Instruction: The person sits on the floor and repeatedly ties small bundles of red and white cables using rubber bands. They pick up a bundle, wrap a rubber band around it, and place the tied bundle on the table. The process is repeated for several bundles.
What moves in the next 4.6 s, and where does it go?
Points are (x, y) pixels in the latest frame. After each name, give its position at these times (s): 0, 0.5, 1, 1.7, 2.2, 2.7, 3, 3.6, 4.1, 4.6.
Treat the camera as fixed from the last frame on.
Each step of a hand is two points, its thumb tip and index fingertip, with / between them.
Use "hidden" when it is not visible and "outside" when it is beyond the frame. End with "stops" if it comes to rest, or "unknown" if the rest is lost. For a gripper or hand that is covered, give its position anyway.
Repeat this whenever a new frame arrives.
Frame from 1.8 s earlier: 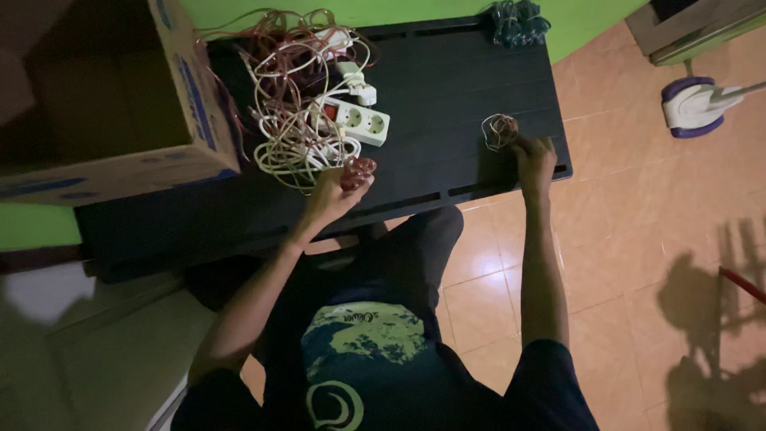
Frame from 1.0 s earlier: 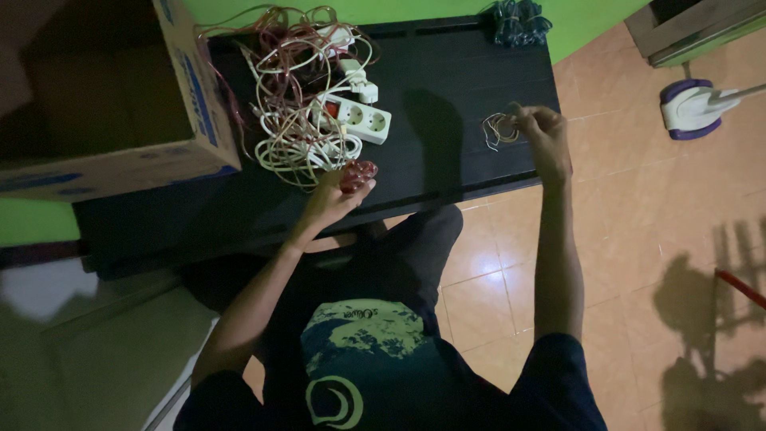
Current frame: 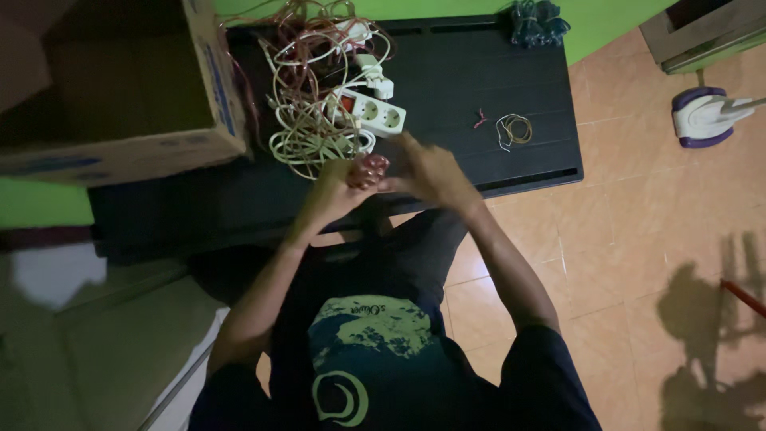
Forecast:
coiled red cable bundle: (369, 171) (360, 155) (380, 168) (389, 182) (492, 74) (512, 16) (511, 11) (497, 20) stops
rubber band: (431, 160) (399, 178) (398, 170) hidden hidden hidden hidden hidden hidden hidden
long loose red cable: (305, 55) (305, 55) (305, 55) (305, 55) (305, 55) (305, 55) (305, 55) (305, 55) (300, 36) (305, 50)
left hand: (384, 184)/(372, 187) (383, 185)/(369, 183) (387, 177)/(377, 159) (390, 191)/(374, 182) (388, 168)/(388, 126) (381, 164)/(380, 146) (380, 166)/(380, 149) (380, 165)/(378, 145) (379, 168)/(380, 157) (383, 165)/(377, 163)
right hand: (381, 189)/(394, 141) (456, 175)/(452, 173) (389, 198)/(391, 137) (389, 193)/(383, 169) (487, 94)/(487, 96) (497, 43)/(519, 16) (500, 38)/(519, 13) (294, 76)/(284, 73) (287, 82)/(275, 79) (335, 107)/(335, 95)

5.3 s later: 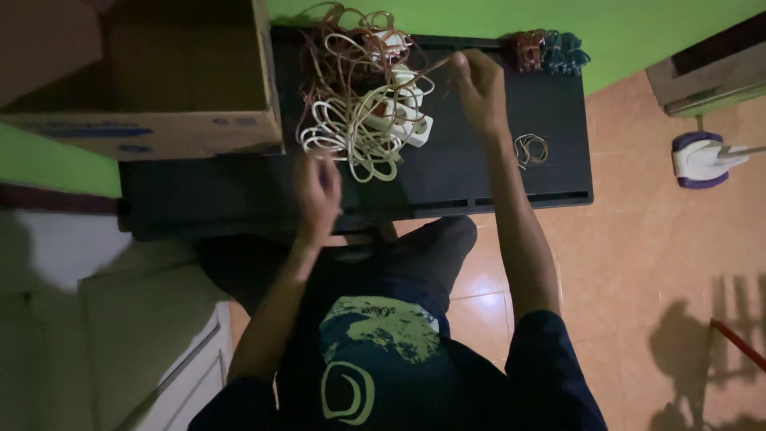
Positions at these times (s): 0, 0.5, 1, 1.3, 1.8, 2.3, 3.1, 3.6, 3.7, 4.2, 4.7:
long loose red cable: (359, 66) (356, 78) (352, 63) (393, 65) (379, 97) (426, 121) (483, 102) (455, 115) (477, 124) (462, 154) (441, 159)
white power strip with cord: (400, 120) (395, 121) (415, 116) stops
left hand: (335, 160)/(335, 152) (338, 128)/(338, 128) (326, 30)/(332, 20) (372, 41)/(390, 38) (388, 101)/(383, 107) (420, 135)/(419, 124) (493, 120)/(483, 105) (466, 133)/(469, 106) (465, 155)/(474, 133) (454, 169)/(450, 159) (437, 152)/(445, 136)
right hand: (459, 57)/(453, 72) (461, 111)/(452, 120) (412, 121)/(409, 116) (422, 99)/(448, 51) (401, 125)/(404, 82) (441, 125)/(438, 117) (462, 122)/(454, 109) (461, 131)/(450, 117) (486, 131)/(469, 127) (474, 152)/(454, 153) (443, 172)/(423, 180)

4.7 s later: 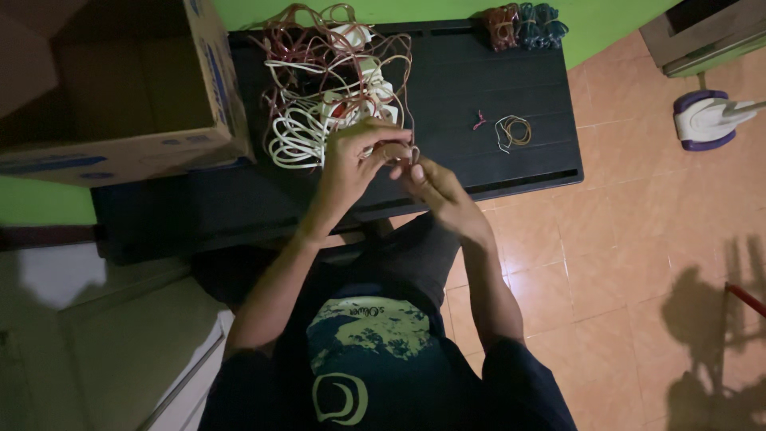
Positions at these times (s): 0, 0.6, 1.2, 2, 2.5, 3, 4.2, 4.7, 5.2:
long loose red cable: (409, 156) (411, 170) (410, 154) (515, 133) (473, 122) (409, 161) (411, 157) (409, 161) (415, 155)
left hand: (406, 148)/(412, 131) (411, 158)/(415, 153) (405, 155)/(415, 139) (283, 24)/(290, 13) (431, 188)/(431, 167) (388, 163)/(393, 159) (397, 156)/(400, 140) (401, 160)/(405, 151) (405, 160)/(413, 138)
right hand: (414, 168)/(395, 178) (421, 165)/(396, 166) (405, 156)/(401, 147) (535, 130)/(523, 135) (479, 122)/(460, 139) (413, 162)/(408, 162) (415, 160)/(403, 161) (413, 175)/(410, 151) (409, 163)/(397, 157)

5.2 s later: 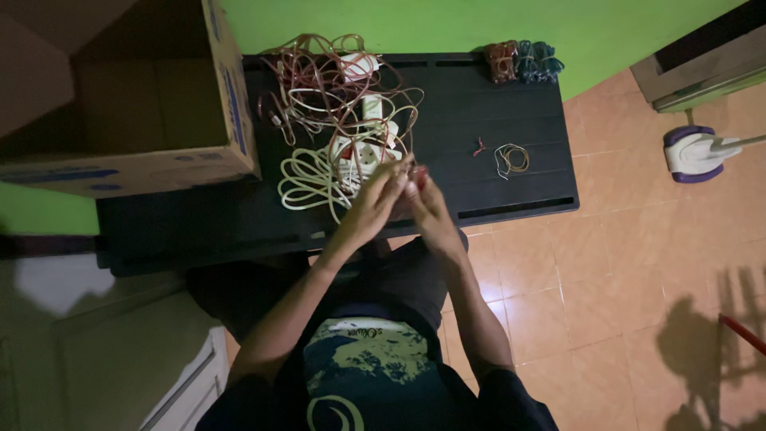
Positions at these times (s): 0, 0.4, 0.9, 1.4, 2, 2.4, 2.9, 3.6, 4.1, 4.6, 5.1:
long loose red cable: (415, 176) (441, 180) (409, 194) (416, 182) (408, 176) (425, 170) (459, 174) (421, 182) (419, 181) (484, 162) (421, 184)
left hand: (405, 181)/(413, 160) (405, 213)/(396, 208) (408, 195)/(400, 192) (390, 188)/(390, 180) (400, 185)/(403, 181) (407, 187)/(401, 162) (402, 187)/(394, 182) (396, 181)/(399, 172) (409, 180)/(408, 168) (422, 209)/(415, 208) (408, 192)/(401, 184)
right hand: (410, 184)/(397, 178) (435, 180)/(427, 186) (398, 210)/(393, 191) (410, 192)/(399, 189) (400, 190)/(395, 176) (423, 170)/(414, 170) (459, 174)/(453, 173) (416, 184)/(411, 179) (417, 185)/(414, 183) (484, 165)/(471, 174) (410, 194)/(408, 184)

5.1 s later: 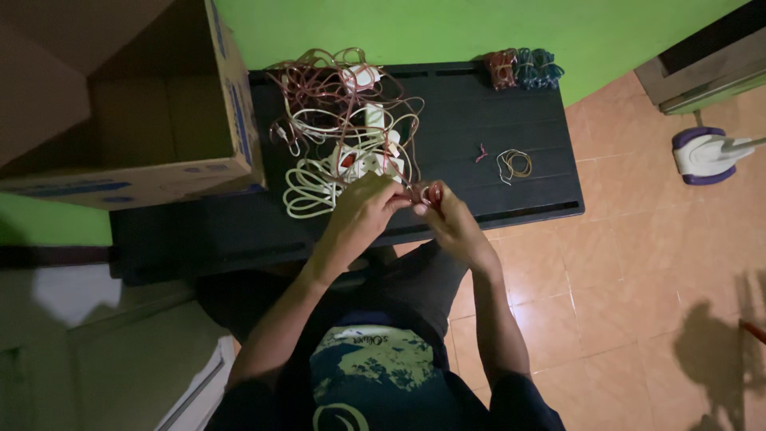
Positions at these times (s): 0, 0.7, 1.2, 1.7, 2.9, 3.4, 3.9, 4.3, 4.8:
long loose red cable: (425, 194) (422, 193) (420, 186) (459, 179) (420, 188) (412, 191) (406, 193) (451, 168) (443, 189)
left hand: (412, 203)/(405, 195) (398, 192)/(401, 180) (404, 192)/(411, 185) (401, 208)/(397, 208) (398, 191)/(402, 180) (399, 191)/(400, 177) (397, 200)/(399, 189) (428, 199)/(429, 178) (414, 205)/(417, 200)
right hand: (414, 204)/(412, 194) (411, 199)/(408, 193) (406, 192)/(397, 184) (445, 182)/(444, 188) (408, 195)/(404, 184) (393, 208)/(393, 186) (391, 207)/(390, 200) (436, 172)/(431, 182) (427, 199)/(446, 205)

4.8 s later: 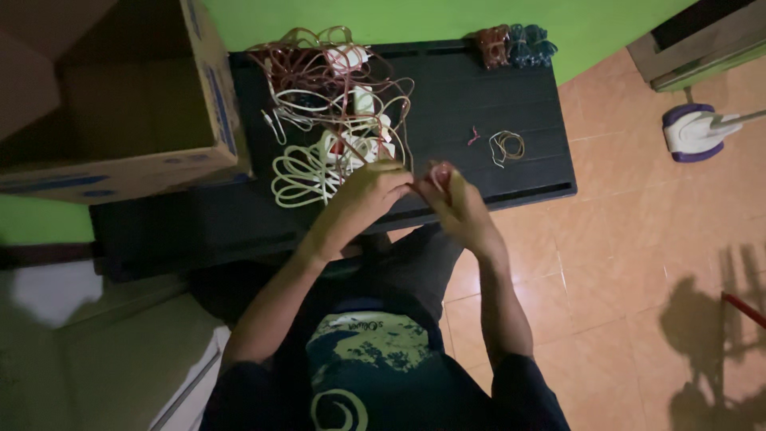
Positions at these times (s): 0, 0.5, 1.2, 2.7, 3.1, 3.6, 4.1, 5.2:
long loose red cable: (437, 175) (419, 185) (409, 166) (416, 173) (390, 197) (395, 182) (411, 180) (408, 193)
left hand: (407, 192)/(411, 186) (387, 182)/(396, 169) (384, 163)/(387, 142) (385, 206)/(376, 202) (375, 209)/(370, 205) (384, 190)/(381, 183) (388, 195)/(398, 182) (389, 192)/(391, 182)
right hand: (421, 186)/(440, 191) (408, 193)/(418, 192) (395, 167)/(393, 155) (406, 179)/(405, 178) (381, 213)/(377, 200) (377, 190)/(370, 182) (391, 188)/(390, 182) (395, 209)/(397, 196)

